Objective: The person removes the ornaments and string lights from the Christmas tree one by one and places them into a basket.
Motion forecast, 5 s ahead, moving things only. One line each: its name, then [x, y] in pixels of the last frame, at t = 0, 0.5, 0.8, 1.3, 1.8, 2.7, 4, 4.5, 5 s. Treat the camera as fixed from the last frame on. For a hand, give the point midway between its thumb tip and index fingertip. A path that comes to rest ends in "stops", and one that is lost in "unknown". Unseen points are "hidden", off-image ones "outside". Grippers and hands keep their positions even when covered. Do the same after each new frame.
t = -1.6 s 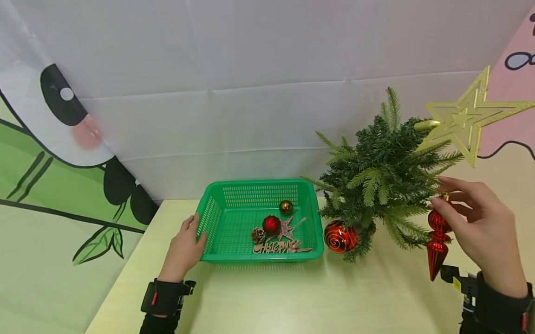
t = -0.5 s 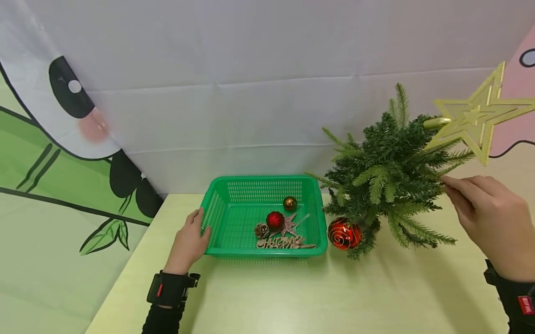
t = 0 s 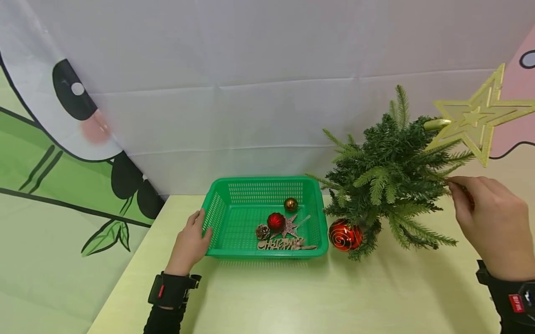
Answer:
red finial ornament: hidden [472, 207] [468, 210] [469, 212] [459, 206] [485, 234] [484, 216] [494, 256] [440, 259]
right hand: [443, 182] [441, 191] [436, 188] [438, 186] [441, 181] [434, 189] [505, 170] [512, 224] [475, 240]

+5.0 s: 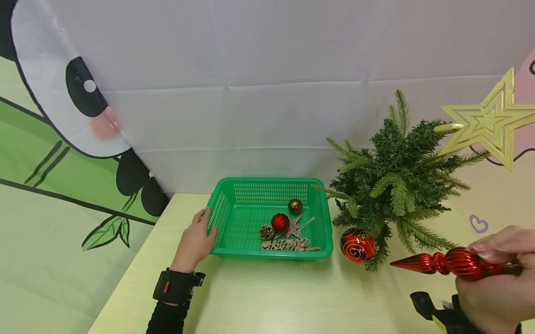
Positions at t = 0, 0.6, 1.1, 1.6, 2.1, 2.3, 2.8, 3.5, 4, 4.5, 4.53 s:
red finial ornament: [450, 263] [335, 249] [302, 243] [291, 243] [282, 242] stops
right hand: [486, 245] [353, 245] [303, 229] [294, 228] [290, 233] [304, 234] [353, 252] [364, 244] [363, 236] [374, 231] [375, 231]

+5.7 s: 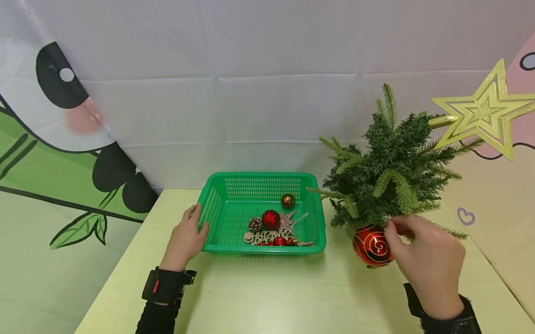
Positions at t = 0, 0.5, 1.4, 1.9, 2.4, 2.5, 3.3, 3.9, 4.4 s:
large red bauble with gold swirls: [373, 245] [377, 241] [375, 247] [369, 249] [357, 256] [350, 257] [311, 257] [295, 234] [292, 230]
right hand: [384, 221] [378, 218] [374, 221] [366, 232] [355, 238] [350, 238] [308, 231] [290, 218] [286, 218]

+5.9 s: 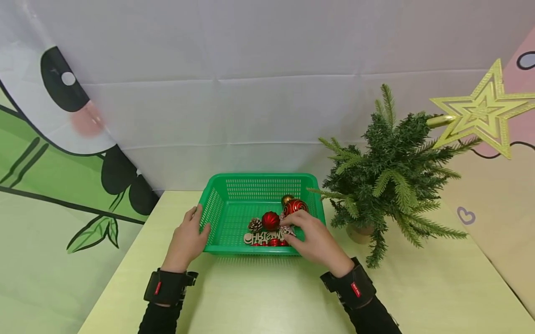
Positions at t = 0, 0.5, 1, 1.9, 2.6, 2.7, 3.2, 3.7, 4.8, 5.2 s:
gold star tree topper: [482, 110] [482, 110] [482, 110] [485, 122] [502, 149] [500, 154] [474, 173] [445, 182] [283, 213] [279, 234]
right hand: [274, 230] [321, 210] unknown

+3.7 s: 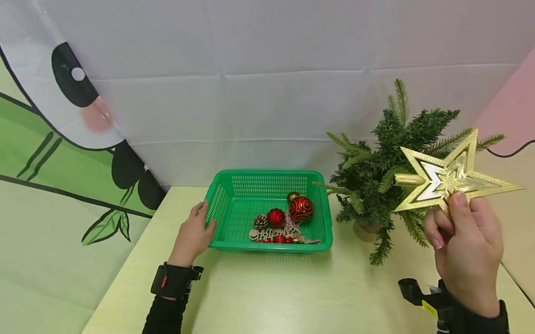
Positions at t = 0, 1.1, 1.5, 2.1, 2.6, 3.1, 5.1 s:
gold star tree topper: [451, 180] [288, 205] [284, 227] [284, 227] [283, 231] [291, 233] [291, 233]
right hand: [453, 210] [288, 221] [286, 224] [282, 227] [282, 227] [319, 236] unknown

